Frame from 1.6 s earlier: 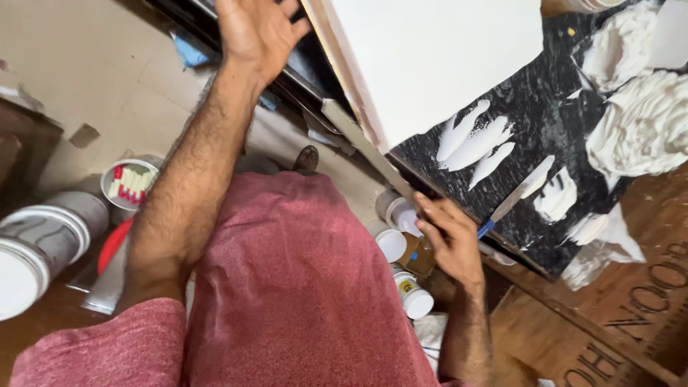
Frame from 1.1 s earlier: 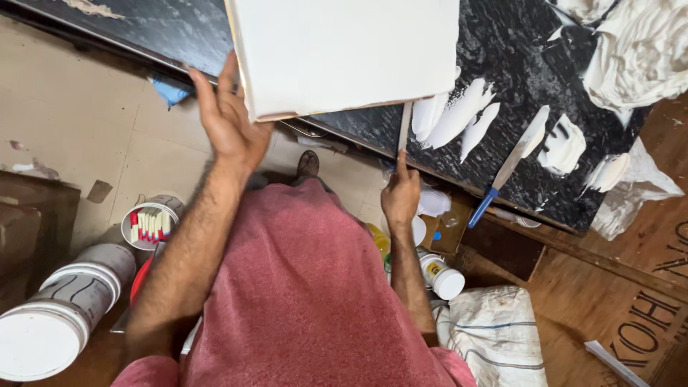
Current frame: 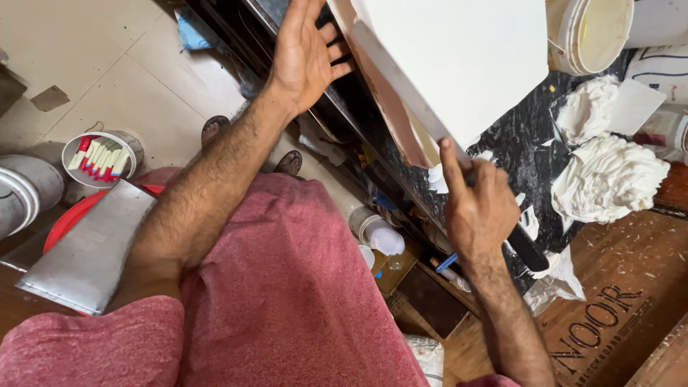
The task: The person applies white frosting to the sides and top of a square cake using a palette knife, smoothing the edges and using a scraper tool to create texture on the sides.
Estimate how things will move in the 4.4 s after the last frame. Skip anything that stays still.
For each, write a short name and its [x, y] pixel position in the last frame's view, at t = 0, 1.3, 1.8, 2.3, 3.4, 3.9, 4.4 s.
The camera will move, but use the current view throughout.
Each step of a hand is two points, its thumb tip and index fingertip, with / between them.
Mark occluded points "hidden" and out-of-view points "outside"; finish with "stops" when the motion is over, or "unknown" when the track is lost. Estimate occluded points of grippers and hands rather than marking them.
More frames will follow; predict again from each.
square white frosted cake on gold board: [446, 48] [442, 49] [441, 45] [440, 49] [456, 99] [429, 63] [481, 73]
long black-handled knife: [443, 134] [480, 179] [442, 125] [440, 177] [462, 238] [399, 194] [477, 267]
left hand: outside outside outside outside [393, 245]/[401, 203] [347, 188]/[367, 156] [406, 301]/[405, 287]
right hand: [461, 167]/[450, 141] [460, 199]/[478, 183] [455, 171]/[449, 144] [443, 197]/[437, 168] [429, 261]/[455, 249] [379, 226]/[401, 205] [472, 282]/[487, 269]

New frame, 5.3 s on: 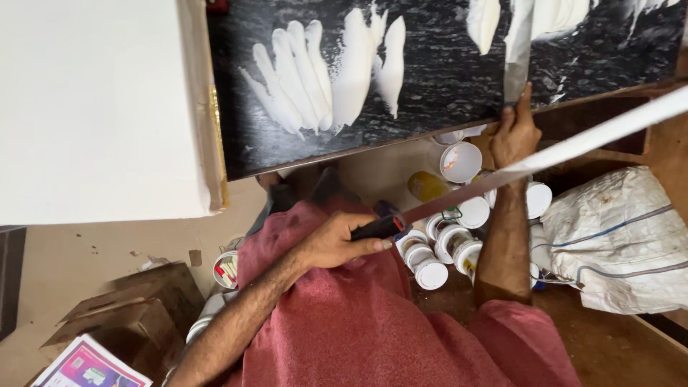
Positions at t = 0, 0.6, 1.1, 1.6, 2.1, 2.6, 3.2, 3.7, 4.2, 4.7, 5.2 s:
long black-handled knife: [516, 170] [446, 204] [400, 169] [390, 127] [383, 131] [364, 157] [343, 121] [448, 167] [482, 201] [452, 145] [445, 120]
blue-handled palette knife: [517, 70] [365, 110] [373, 138] [535, 87] [418, 135] [414, 116] [518, 103] [382, 138] [450, 54] [390, 135] [440, 87]
left hand: [384, 246]/[386, 240] [354, 266]/[362, 256] [326, 260]/[331, 248] [345, 197]/[342, 205] [352, 200]/[346, 199] [312, 232]/[308, 228] [303, 226]/[298, 224] [358, 242]/[356, 225] [366, 266]/[365, 250] [358, 240]/[357, 231] [371, 213]/[374, 195]
right hand: [508, 112]/[527, 88] [375, 165]/[390, 146] [391, 208]/[388, 189] [510, 142]/[532, 119] [423, 198]/[435, 175] [423, 180]/[429, 156] [518, 139]/[504, 144] [407, 185]/[405, 183] [450, 95]/[464, 75] [416, 195]/[419, 174] [418, 162]/[409, 141]

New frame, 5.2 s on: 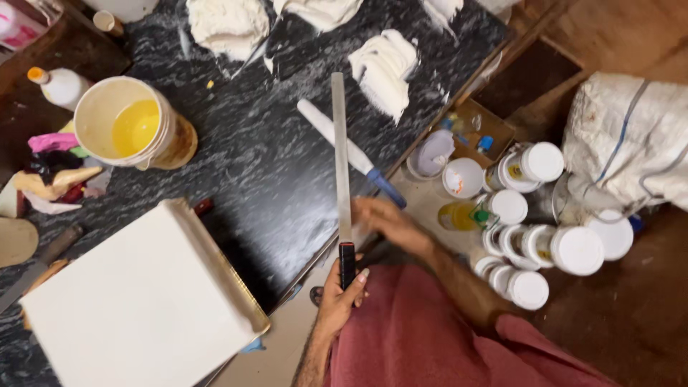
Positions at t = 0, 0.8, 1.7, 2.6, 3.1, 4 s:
square white frosted cake on gold board: [142, 312] [142, 312] [145, 316] [205, 297] [180, 315] [191, 328]
long black-handled knife: [343, 183] [485, 31] [453, 20] stops
blue-handled palette knife: [350, 153] [350, 153] [341, 132] [348, 120] stops
left hand: [365, 276]/[360, 259] [391, 214]/[382, 200] [228, 374]/[222, 365] [237, 285]/[224, 285] [223, 293]/[208, 293] [218, 296]/[199, 297]
right hand: [363, 215]/[350, 205] [482, 71]/[487, 48] [349, 179]/[343, 166] [310, 189]/[304, 176] [84, 191]/[73, 184] [90, 135]/[82, 137]

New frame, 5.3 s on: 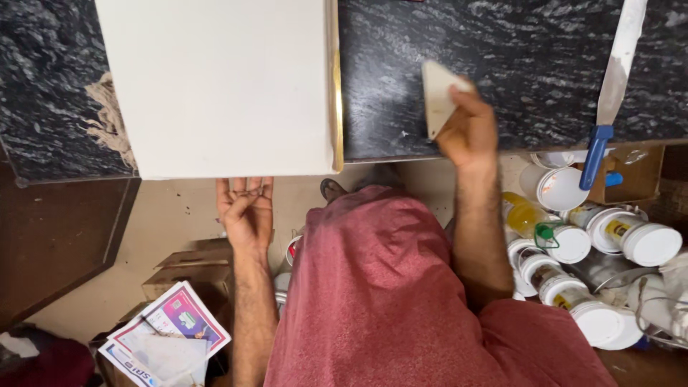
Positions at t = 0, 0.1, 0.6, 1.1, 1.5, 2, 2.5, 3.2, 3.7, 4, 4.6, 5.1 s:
square white frosted cake on gold board: [224, 70] [226, 73] [229, 71] [228, 65] [229, 72] [232, 89] [234, 101] [232, 86] [221, 87] [223, 97] [228, 92] [235, 82]
triangular serrated scraper: [443, 95] [440, 87] [412, 8] [388, 14] [366, 20] [351, 126] [370, 163] [355, 118] [343, 83] [352, 156] [400, 103] [386, 23]
left hand: [254, 192]/[226, 157] [256, 192]/[229, 157] [258, 191]/[238, 159] [256, 189]/[238, 155] [256, 193]/[240, 155] [258, 199]/[242, 160] [272, 203]/[257, 165] [248, 209]/[240, 172] [264, 198]/[246, 151] [271, 199]/[251, 152] [304, 201]/[300, 162] [246, 204]/[241, 164]
right hand: [467, 86]/[460, 71] [448, 78]/[436, 69] [416, 16]/[420, 17] outside/[386, 15] [362, 23]/[366, 9] [368, 158]/[371, 139] [391, 186]/[390, 172] [386, 27]/[388, 28] [361, 113]/[362, 95] [371, 177]/[373, 164] [411, 122]/[413, 108] [385, 27]/[388, 12]

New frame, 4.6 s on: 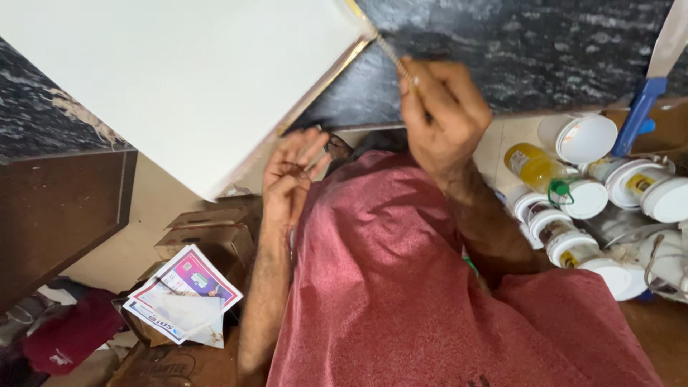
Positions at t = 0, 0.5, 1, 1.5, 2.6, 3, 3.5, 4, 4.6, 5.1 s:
square white frosted cake on gold board: [188, 48] [199, 34] [175, 24] [177, 43] [190, 17] [174, 21] [173, 42] [188, 36] [189, 15] outside
triangular serrated scraper: [392, 54] outside [310, 13] [339, 137] outside [306, 35] [337, 143] [382, 18] outside outside
left hand: [293, 173]/[285, 128] [231, 177]/[221, 132] [249, 175]/[222, 118] [262, 173]/[233, 119] [235, 175]/[218, 126] [241, 170]/[217, 119] [250, 172]/[221, 119] [241, 156]/[257, 131] [250, 169]/[237, 131] [238, 163]/[223, 130]
right hand: [408, 78]/[408, 60] outside [341, 66]/[337, 35] [362, 162]/[359, 144] outside [347, 82]/[341, 59] [365, 164]/[360, 150] [397, 49]/[399, 27] outside [590, 9]/outside

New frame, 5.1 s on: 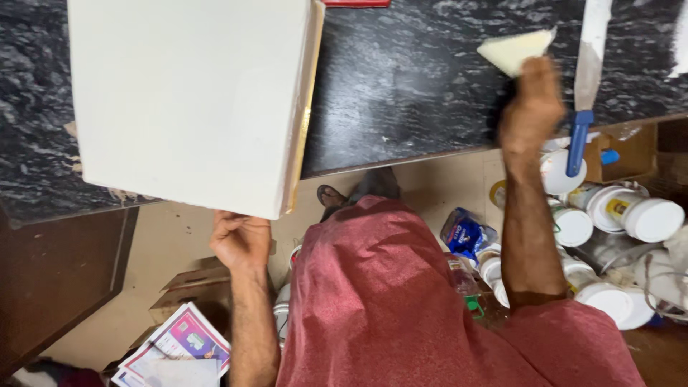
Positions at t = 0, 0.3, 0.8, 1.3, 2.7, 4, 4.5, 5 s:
square white frosted cake on gold board: [191, 91] [203, 98] [191, 87] [205, 97] [202, 92] [208, 110] [211, 107] [201, 97]
triangular serrated scraper: [518, 52] [449, 106] outside outside outside hidden hidden hidden
left hand: [238, 222]/[225, 194] [220, 226]/[208, 187] [167, 229]/[195, 180] [151, 225]/[181, 177] [160, 239]/[189, 188] [162, 214]/[172, 168] [123, 217]/[149, 172] [128, 206]/[167, 163]
right hand: [521, 82]/[519, 54] [452, 133]/[449, 112] [396, 47]/[422, 9] [325, 0]/[323, 18] [423, 154]/[428, 139] [321, 139]/[325, 154] [458, 124]/[463, 104] [345, 40]/[325, 41]

